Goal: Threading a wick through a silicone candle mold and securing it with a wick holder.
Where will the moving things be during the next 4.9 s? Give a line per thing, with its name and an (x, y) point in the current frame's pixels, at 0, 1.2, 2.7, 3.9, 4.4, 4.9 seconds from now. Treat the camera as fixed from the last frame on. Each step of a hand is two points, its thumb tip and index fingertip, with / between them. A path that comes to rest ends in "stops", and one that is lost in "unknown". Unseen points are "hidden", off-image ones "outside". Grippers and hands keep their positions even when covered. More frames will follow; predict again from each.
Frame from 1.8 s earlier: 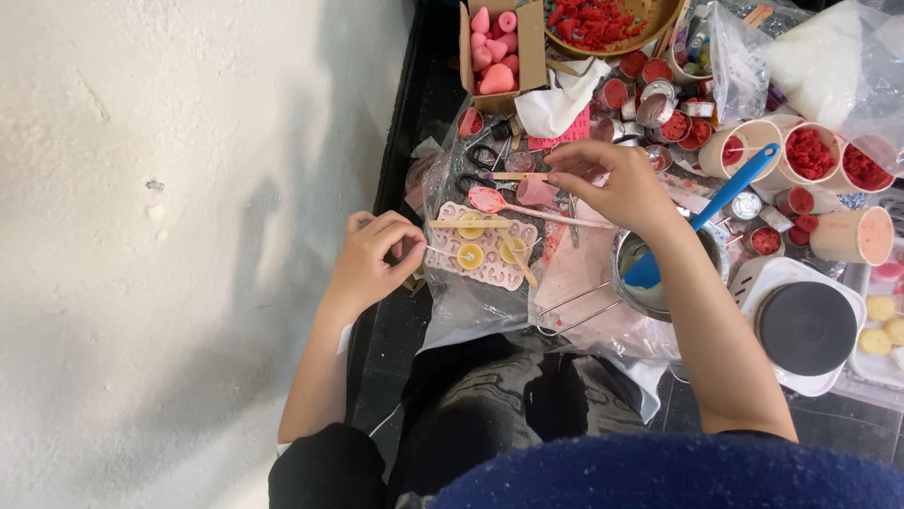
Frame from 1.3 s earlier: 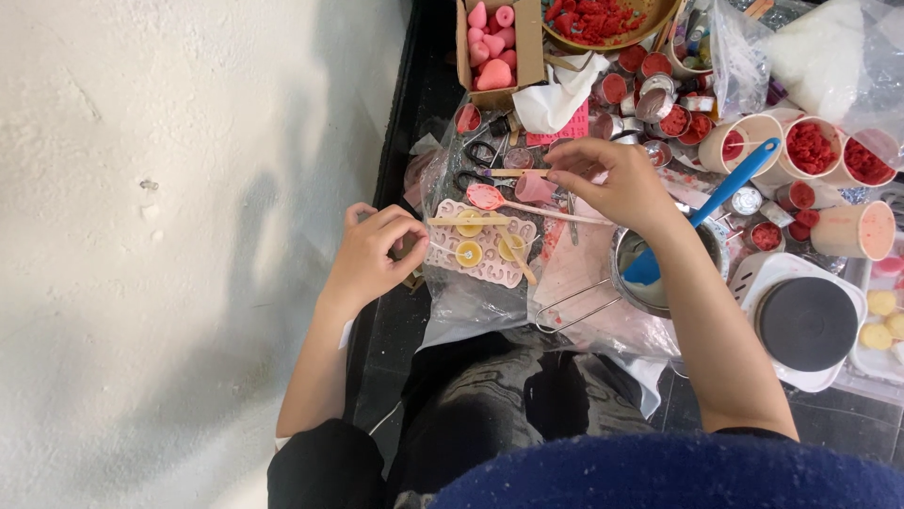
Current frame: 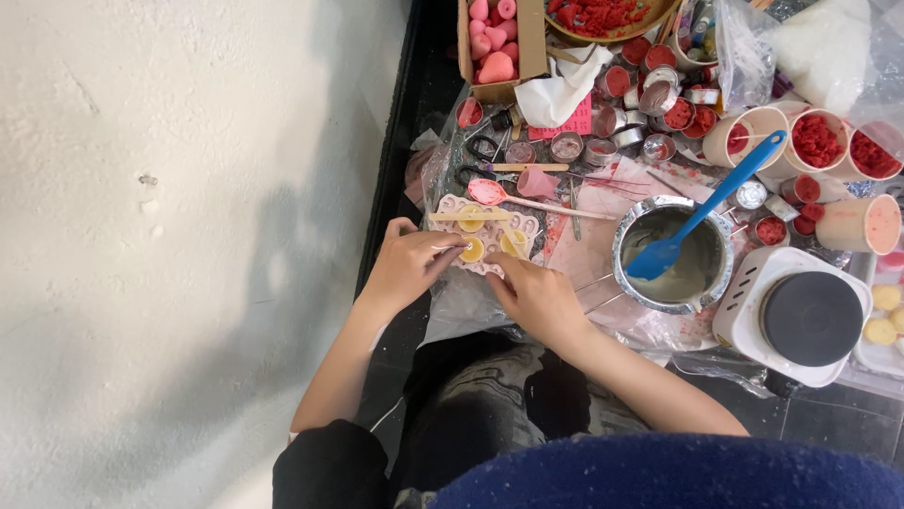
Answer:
right hand: (491, 280)/(489, 263) (474, 269)/(477, 250) (503, 284)/(506, 267) stops

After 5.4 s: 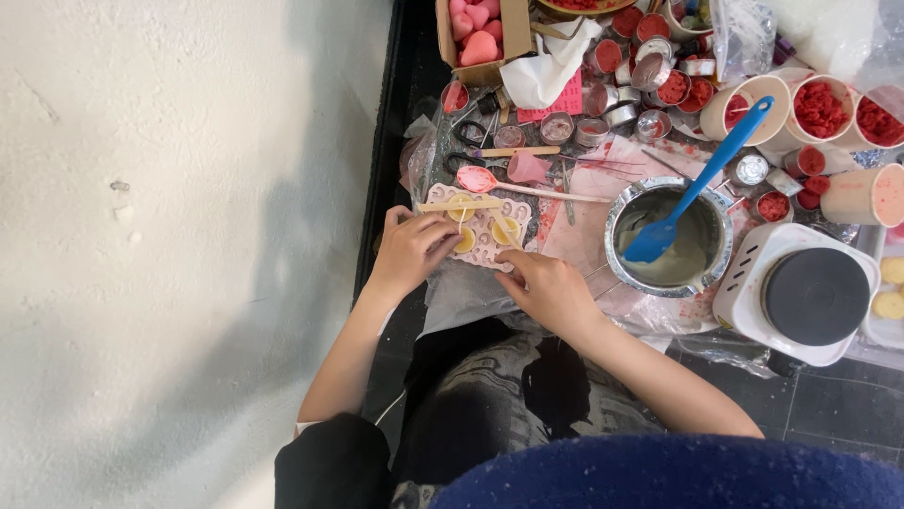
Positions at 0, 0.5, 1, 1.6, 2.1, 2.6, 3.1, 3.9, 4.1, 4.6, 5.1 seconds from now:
purple tweezers: (602, 163) (602, 163) (602, 163) (587, 157) (577, 153) (592, 151) (588, 160) (584, 163) (584, 163) (588, 164) (613, 169)
left hand: (460, 240)/(453, 230) (461, 241)/(454, 230) (465, 243)/(460, 231) (465, 243)/(460, 235) (463, 243)/(459, 235) (460, 244)/(456, 236) (461, 244)/(457, 236) (460, 244)/(457, 235) (459, 244)/(456, 232) (460, 243)/(457, 228) (520, 213)/(518, 202)
right hand: (499, 277)/(501, 260) (500, 277)/(502, 261) (586, 184)/(587, 175) (594, 160)/(597, 159) (595, 154)/(600, 136) (596, 144)/(604, 135) (598, 139)/(605, 135) (594, 144)/(601, 137) (595, 145)/(603, 136) (599, 148)/(606, 143) (626, 147)/(631, 144)

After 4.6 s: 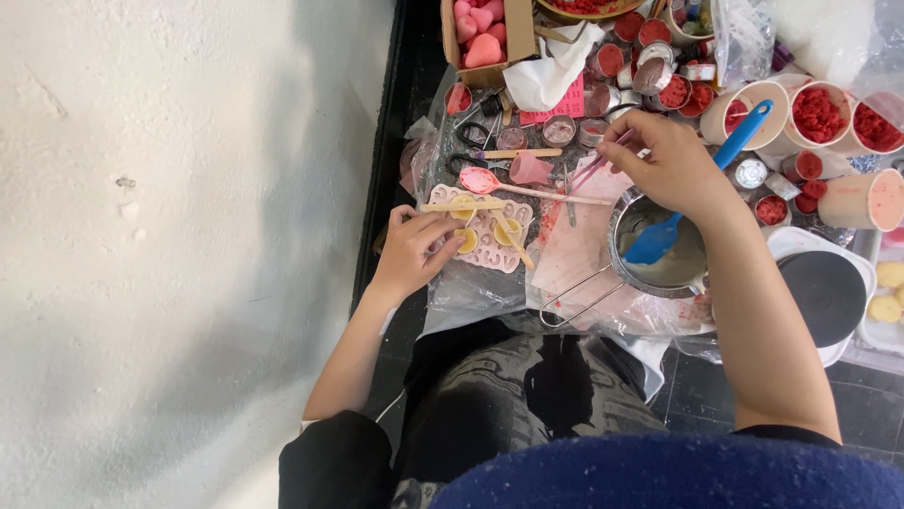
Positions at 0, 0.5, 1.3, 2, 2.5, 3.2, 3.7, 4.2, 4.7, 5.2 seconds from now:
purple tweezers: (596, 161) (611, 163) (645, 161) (599, 158) (587, 173) (512, 263) (510, 259) (480, 242) stops
left hand: (463, 241)/(460, 227) (525, 211)/(523, 200) (572, 178)/(568, 180) (544, 174)/(545, 157) (504, 183)/(497, 174) (478, 226)/(463, 224) (471, 226)/(460, 229) (460, 242)/(452, 238) stops
right hand: (602, 149)/(608, 144) (629, 148)/(634, 145) (680, 149)/(682, 142) (598, 158)/(609, 142) (559, 189)/(558, 178) (511, 275)/(505, 264) (510, 273)/(505, 263) (495, 258)/(490, 249) stops

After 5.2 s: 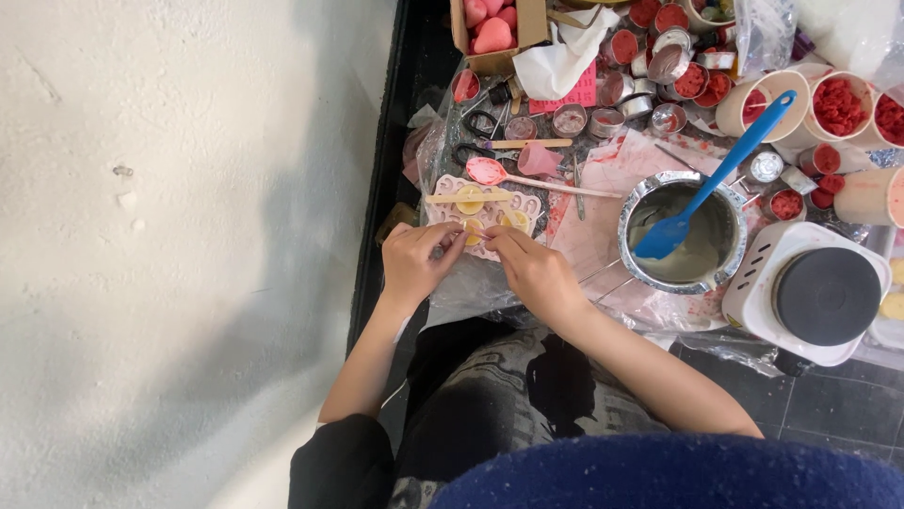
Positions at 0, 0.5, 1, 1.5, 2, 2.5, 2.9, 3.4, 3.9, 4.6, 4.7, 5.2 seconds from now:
purple tweezers: (483, 235) (502, 238) (499, 238) (489, 236) stops

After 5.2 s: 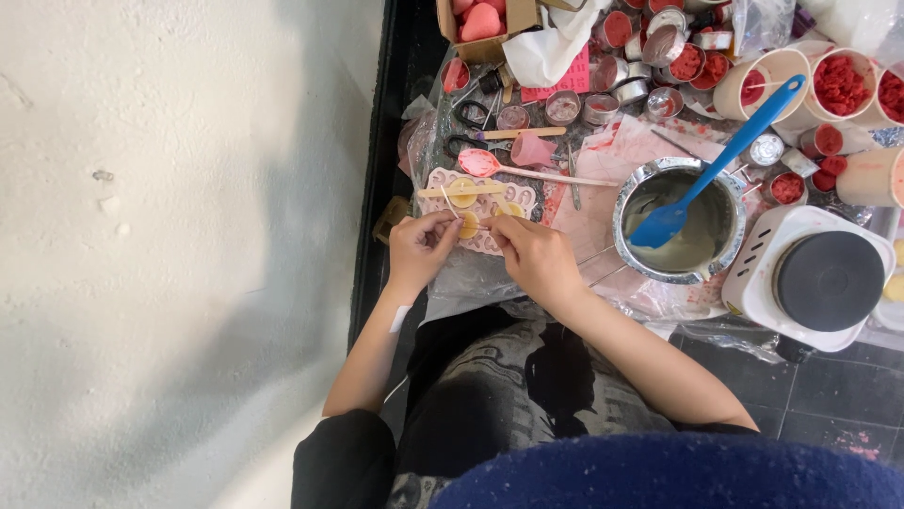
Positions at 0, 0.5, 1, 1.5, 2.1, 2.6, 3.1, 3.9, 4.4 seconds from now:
white candle wick: (449, 204) (448, 200) (450, 202) (459, 206) (464, 213) (467, 214) (464, 211) (457, 210) (469, 217)
purple tweezers: (482, 225) (482, 225) (481, 226) (482, 224) (482, 223) (481, 223) (481, 222) (484, 223) (521, 229)
right hand: (503, 238)/(492, 227) (505, 239)/(490, 223) (504, 236)/(492, 223) (506, 236)/(495, 224) (505, 235)/(490, 219) (503, 234)/(488, 219) (499, 233)/(488, 218) (505, 235)/(493, 220) (531, 236)/(532, 238)

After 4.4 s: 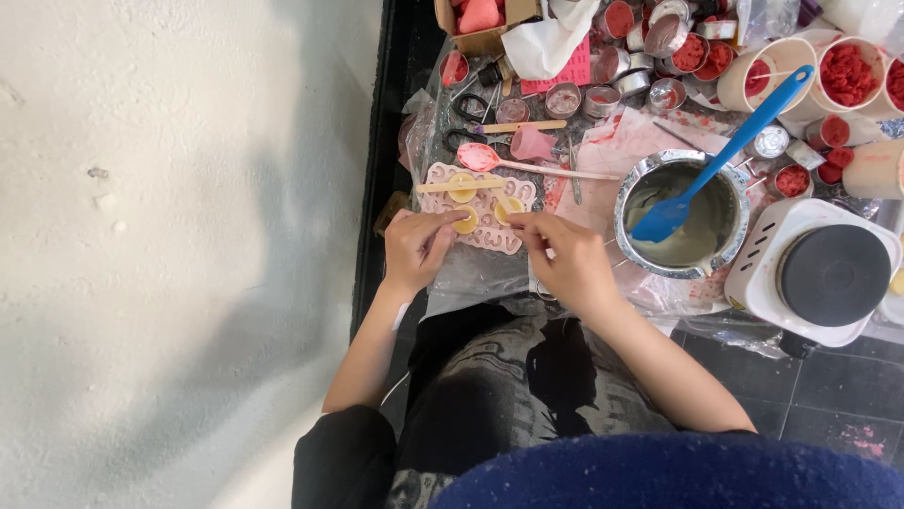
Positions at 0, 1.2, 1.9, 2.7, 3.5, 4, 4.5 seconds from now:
purple tweezers: (520, 228) (627, 220) (755, 213) (628, 133) (578, 174) stops
left hand: (451, 225)/(463, 214) (445, 224)/(461, 214) (443, 217)/(462, 209) (463, 234)/(470, 220) (467, 236)/(470, 221) (455, 237)/(469, 221) (440, 241)/(467, 221)
right hand: (530, 235)/(531, 237) (615, 221)/(609, 206) (745, 228)/(763, 220) (616, 145)/(621, 126) (594, 171)/(579, 168) (544, 132)/(539, 123) (550, 138)/(559, 126)

